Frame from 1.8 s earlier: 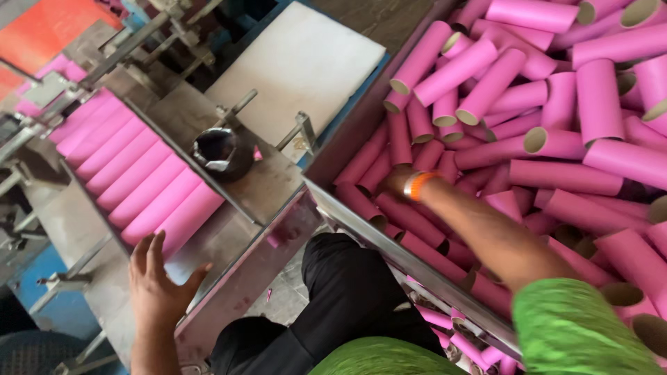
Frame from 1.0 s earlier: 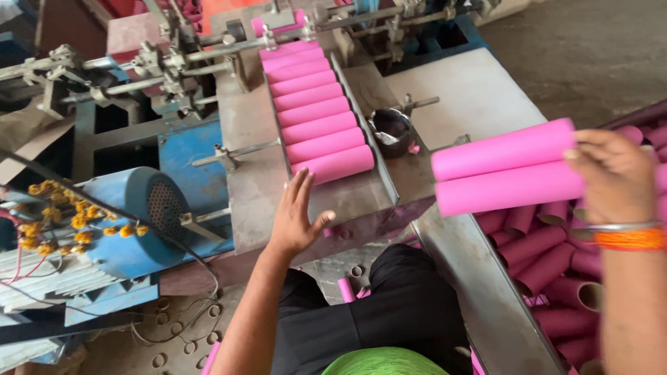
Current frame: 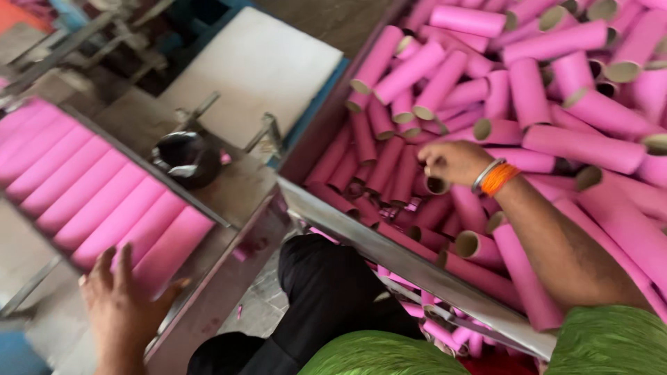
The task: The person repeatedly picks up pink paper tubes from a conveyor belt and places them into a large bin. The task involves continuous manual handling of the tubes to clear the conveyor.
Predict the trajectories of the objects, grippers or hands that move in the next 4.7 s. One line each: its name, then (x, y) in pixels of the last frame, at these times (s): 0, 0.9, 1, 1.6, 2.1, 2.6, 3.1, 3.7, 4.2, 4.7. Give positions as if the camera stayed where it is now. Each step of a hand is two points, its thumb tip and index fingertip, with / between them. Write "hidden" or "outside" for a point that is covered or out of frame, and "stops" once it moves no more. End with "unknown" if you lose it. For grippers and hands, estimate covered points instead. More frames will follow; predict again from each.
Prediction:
pair of pink paper tubes: (158, 242) (135, 227) (138, 223) (110, 193) stops
pair of pink paper tubes: hidden (415, 184) (395, 154) (228, 188) (213, 206) (179, 226) (163, 226) (156, 220) (140, 217) (95, 198)
pair of pink paper tubes: hidden hidden hidden hidden hidden hidden hidden hidden (349, 106) (239, 180)
left hand: (185, 281)/(125, 243) (182, 268)/(124, 242) (181, 267)/(123, 244) (176, 290)/(126, 274) (198, 283)/(121, 251) (201, 260)/(145, 220) (184, 261)/(128, 226) (177, 262)/(124, 238) (161, 253)/(112, 239) (189, 281)/(123, 260)
right hand: (429, 170)/(424, 157) (441, 162)/(426, 160) (434, 135)/(417, 129) (260, 147)/(243, 132) (243, 167)/(230, 157) (268, 152)/(265, 146) (400, 173)/(398, 160) (381, 179)/(379, 175) (408, 86)/(394, 83) (275, 143)/(263, 134)

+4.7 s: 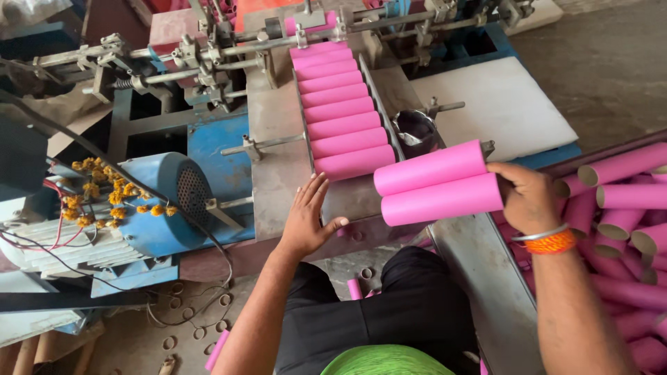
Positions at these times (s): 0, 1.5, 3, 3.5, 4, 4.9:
pair of pink paper tubes: (438, 183) (350, 173) (347, 151) (339, 138) (344, 116) (344, 116)
pair of pink paper tubes: hidden hidden (562, 262) (426, 165) (362, 179) (362, 151)
left hand: (349, 222)/(324, 176) (347, 197)/(335, 150) (350, 188)/(330, 151) (362, 214)/(346, 149) (350, 216)/(347, 161) (354, 194)/(340, 151)
right hand: (491, 177)/(488, 164) (478, 246)/(485, 229) (585, 246)/(572, 241) (481, 161)/(472, 144) (481, 181)/(481, 173) (563, 224)/(607, 204)

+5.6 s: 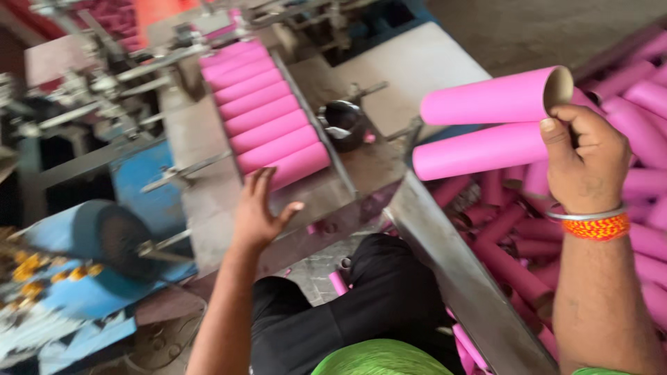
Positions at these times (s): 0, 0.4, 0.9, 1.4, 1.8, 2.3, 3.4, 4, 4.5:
pair of pink paper tubes: (283, 158) (281, 130) (281, 130) (281, 130) (281, 130) (281, 130) (281, 130) hidden hidden
pair of pink paper tubes: (490, 123) (366, 169) (312, 181) (296, 174) (293, 170) (286, 148) (275, 123) stops
pair of pink paper tubes: hidden hidden hidden hidden hidden (519, 257) (358, 160) (309, 175) (295, 172)
left hand: (302, 204)/(272, 167) (303, 224)/(270, 168) (309, 220)/(283, 157) (302, 205)/(279, 152) (300, 200)/(274, 156) (297, 197)/(270, 157) (306, 215)/(276, 157) (313, 208)/(286, 154) (308, 196)/(282, 154)
right hand: (546, 128)/(551, 124) (401, 141)/(399, 144) (391, 149)/(396, 143) (539, 232)/(541, 218) (539, 313)/(523, 266) (560, 270)/(553, 263) (394, 142)/(395, 127) (479, 186)/(479, 177) (497, 186)/(494, 159)

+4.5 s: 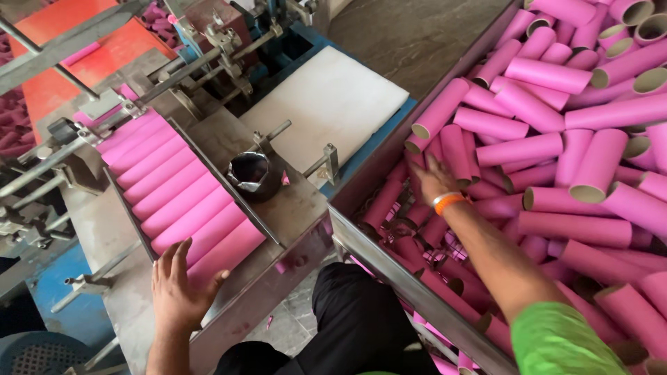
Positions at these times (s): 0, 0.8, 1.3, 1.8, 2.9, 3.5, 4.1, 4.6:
pair of pink paper tubes: (217, 243) (202, 224) (206, 227) (177, 199) stops
pair of pink paper tubes: hidden (443, 139) (354, 191) (262, 231) (221, 239) (206, 221) (208, 226) (188, 195)
pair of pink paper tubes: hidden hidden hidden hidden (461, 153) (463, 144) (327, 193) (273, 208)
left hand: (228, 271)/(186, 238) (218, 267)/(178, 238) (207, 271)/(166, 248) (224, 288)/(170, 244) (233, 273)/(191, 235) (228, 267)/(189, 233) (228, 272)/(182, 244) (223, 286)/(169, 244)
right hand: (424, 183)/(413, 160) (459, 118)/(465, 119) (397, 158)/(392, 163) (277, 203)/(273, 190) (457, 197)/(457, 186) (468, 159)/(467, 157) (368, 164)/(362, 140) (304, 184)/(298, 173)

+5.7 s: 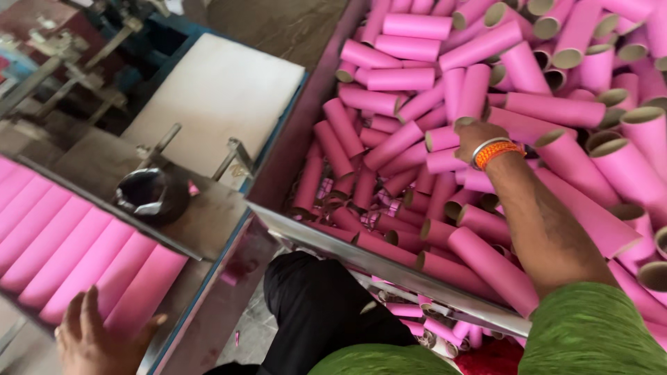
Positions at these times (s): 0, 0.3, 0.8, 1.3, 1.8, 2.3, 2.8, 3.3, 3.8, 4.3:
pair of pink paper tubes: (132, 283) (134, 285) (114, 274) (120, 259) (94, 273) (61, 252) stops
pair of pink paper tubes: (446, 149) (446, 149) (467, 144) (435, 157) (195, 216) (146, 278) (123, 281) (117, 274) (92, 264) (39, 276)
pair of pink paper tubes: hidden hidden hidden hidden hidden (329, 143) (329, 143) (332, 136) (347, 117) (274, 146)
left hand: (162, 314)/(93, 294) (164, 311)/(99, 300) (161, 311)/(100, 298) (163, 300)/(102, 278) (121, 310)/(73, 295) (178, 306)/(105, 278) (153, 307)/(83, 287) (152, 305)/(89, 286) (150, 301)/(86, 285) outside
right hand: (459, 150)/(459, 132) (492, 140)/(513, 116) (477, 138)/(515, 104) (454, 128)/(456, 114) (226, 163)/(207, 141) (166, 226)/(167, 214) (366, 181)/(360, 163) (339, 175)/(341, 144) (364, 111)/(361, 111) (336, 111)/(323, 115)

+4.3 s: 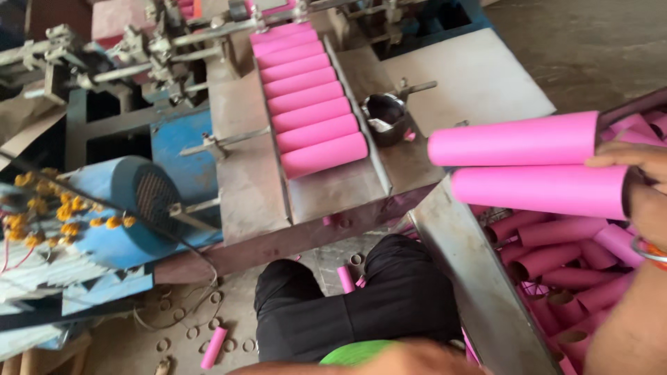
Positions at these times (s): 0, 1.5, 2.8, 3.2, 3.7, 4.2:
pair of pink paper tubes: (526, 164) (327, 173) (321, 151) (321, 125) stops
pair of pink paper tubes: hidden hidden (446, 155) (375, 174) (349, 181) (336, 176)
left hand: (441, 356)/(435, 351) (319, 204)/(305, 156) (314, 182)/(295, 152) (333, 205)/(304, 147) (340, 220)/(332, 158) (327, 220)/(322, 164)
right hand: (605, 178)/(592, 173) (647, 325)/(645, 305) (501, 152)/(525, 119) (415, 164)/(423, 138) (382, 173)/(373, 158) (535, 252)/(539, 239)

